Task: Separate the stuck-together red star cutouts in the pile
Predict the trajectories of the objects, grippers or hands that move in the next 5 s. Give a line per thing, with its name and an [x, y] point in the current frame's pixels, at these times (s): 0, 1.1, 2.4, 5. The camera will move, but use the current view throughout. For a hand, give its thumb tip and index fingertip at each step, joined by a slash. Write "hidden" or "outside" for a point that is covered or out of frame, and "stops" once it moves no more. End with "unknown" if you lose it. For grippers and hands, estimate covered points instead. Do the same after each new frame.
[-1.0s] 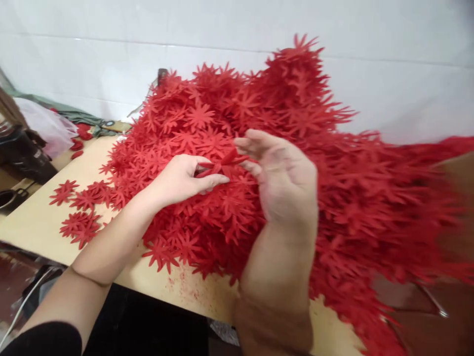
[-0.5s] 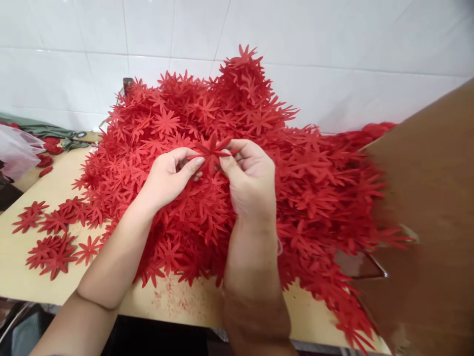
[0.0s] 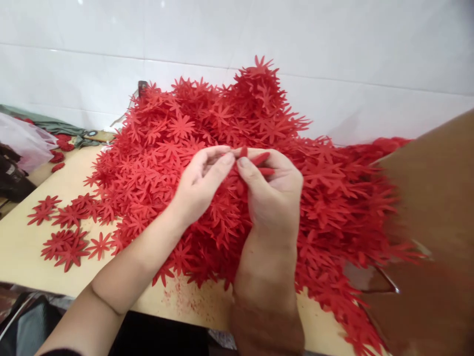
stack of red star cutouts: [250, 160] [198, 214] [211, 206] [245, 225]
left hand: [230, 157]/[233, 155] [192, 190]/[221, 191] [190, 190]/[217, 196] [301, 216]/[277, 137]
right hand: [238, 160]/[238, 162] [211, 188]/[201, 159] [186, 251]/[191, 221] [353, 252]/[233, 161]

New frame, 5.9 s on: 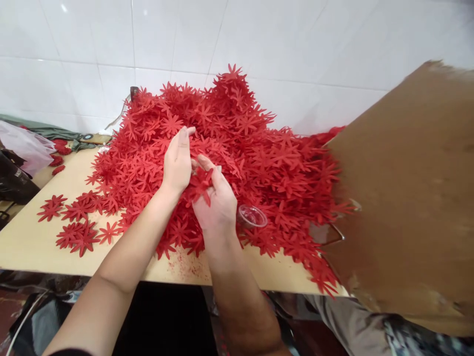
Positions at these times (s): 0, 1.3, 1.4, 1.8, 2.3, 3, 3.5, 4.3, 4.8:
stack of red star cutouts: [202, 184] [149, 302] [149, 302] [152, 314] [150, 323] [158, 307] [155, 317] [233, 223] [230, 202]
right hand: [220, 162]/[201, 152] [151, 307]/[151, 286] [152, 316]/[150, 292] [155, 323]/[152, 312] [152, 346]/[140, 327] [158, 322]/[156, 304] [156, 325]/[155, 323] [225, 224]/[213, 223] [221, 196]/[219, 197]

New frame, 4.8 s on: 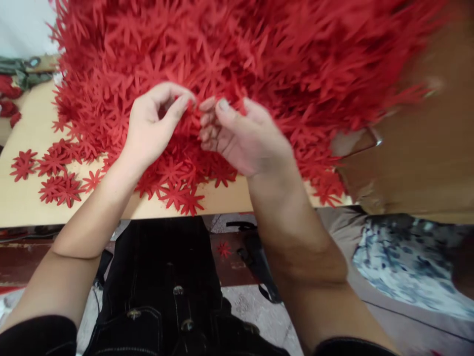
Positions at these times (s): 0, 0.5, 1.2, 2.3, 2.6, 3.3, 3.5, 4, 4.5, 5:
stack of red star cutouts: [222, 107] [214, 81] [221, 62] [262, 69] [282, 69] hidden hidden hidden hidden hidden
red star cutout: [190, 202] [190, 202] [190, 202] [193, 198] [187, 182] hidden hidden hidden hidden hidden
left hand: [189, 97]/[192, 107] [161, 70]/[162, 66] [145, 68]/[136, 54] [189, 208]/[197, 198] [182, 185]/[188, 181] [137, 12]/[130, 34] outside/[135, 2] outside outside outside
right hand: [208, 102]/[207, 108] [228, 25]/[211, 88] [213, 65]/[220, 63] [246, 72]/[260, 73] [270, 47]/[274, 82] outside outside outside outside outside

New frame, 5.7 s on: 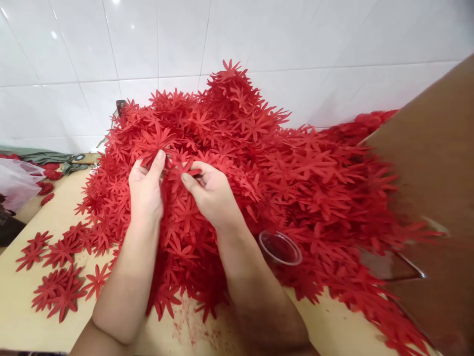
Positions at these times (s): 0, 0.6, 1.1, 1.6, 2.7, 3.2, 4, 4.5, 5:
stack of red star cutouts: [185, 166] [197, 162] [210, 162] [225, 155] [223, 151] [199, 162] [196, 163] [207, 166] [211, 164]
left hand: [168, 151]/[160, 153] [207, 168]/[192, 181] [207, 166]/[202, 176] [183, 158]/[177, 160] [168, 156]/[156, 151] [199, 166]/[192, 174] [198, 162]/[180, 178] [198, 168]/[192, 173] [197, 169]/[196, 172]
right hand: [179, 175]/[178, 169] [198, 167]/[199, 163] [216, 154]/[224, 156] [218, 154]/[224, 148] [214, 159]/[227, 156] [191, 171]/[197, 171] [192, 168]/[195, 168] [205, 165]/[200, 161] [215, 164]/[208, 160]

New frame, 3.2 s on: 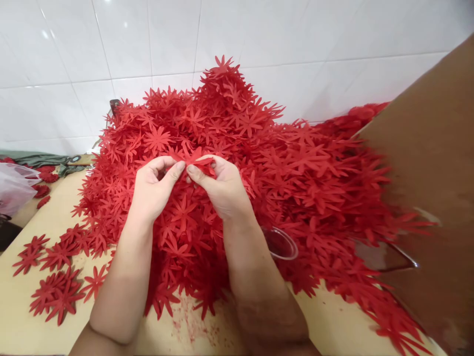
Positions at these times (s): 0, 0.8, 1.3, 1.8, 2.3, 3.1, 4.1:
stack of red star cutouts: [191, 160] [188, 162] [200, 164] [204, 162] [206, 164] [210, 167] [187, 157]
left hand: [191, 164]/[185, 173] [190, 160]/[173, 177] [191, 167]/[186, 172] [190, 167]/[190, 170] [156, 151]/[149, 160] [162, 161]/[150, 149] [184, 163]/[177, 172]
right hand: [183, 170]/[190, 169] [185, 167]/[188, 166] [198, 163]/[193, 160] [208, 162]/[201, 158] unknown

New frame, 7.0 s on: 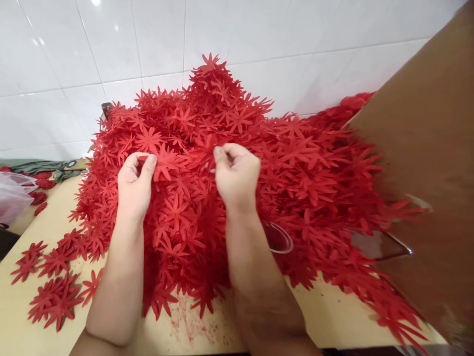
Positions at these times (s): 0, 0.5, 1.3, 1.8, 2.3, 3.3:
stack of red star cutouts: [205, 153] [186, 170] [175, 171] hidden hidden hidden
left hand: [160, 155]/[155, 162] [184, 169]/[181, 156] [173, 164]/[171, 162] [152, 158]/[145, 145] [171, 158]/[168, 150] [182, 168]/[177, 156]
right hand: [211, 147]/[213, 160] [182, 156]/[193, 161] [179, 159]/[183, 167] [205, 151]/[213, 135] [170, 164]/[173, 171] [181, 161]/[181, 159]

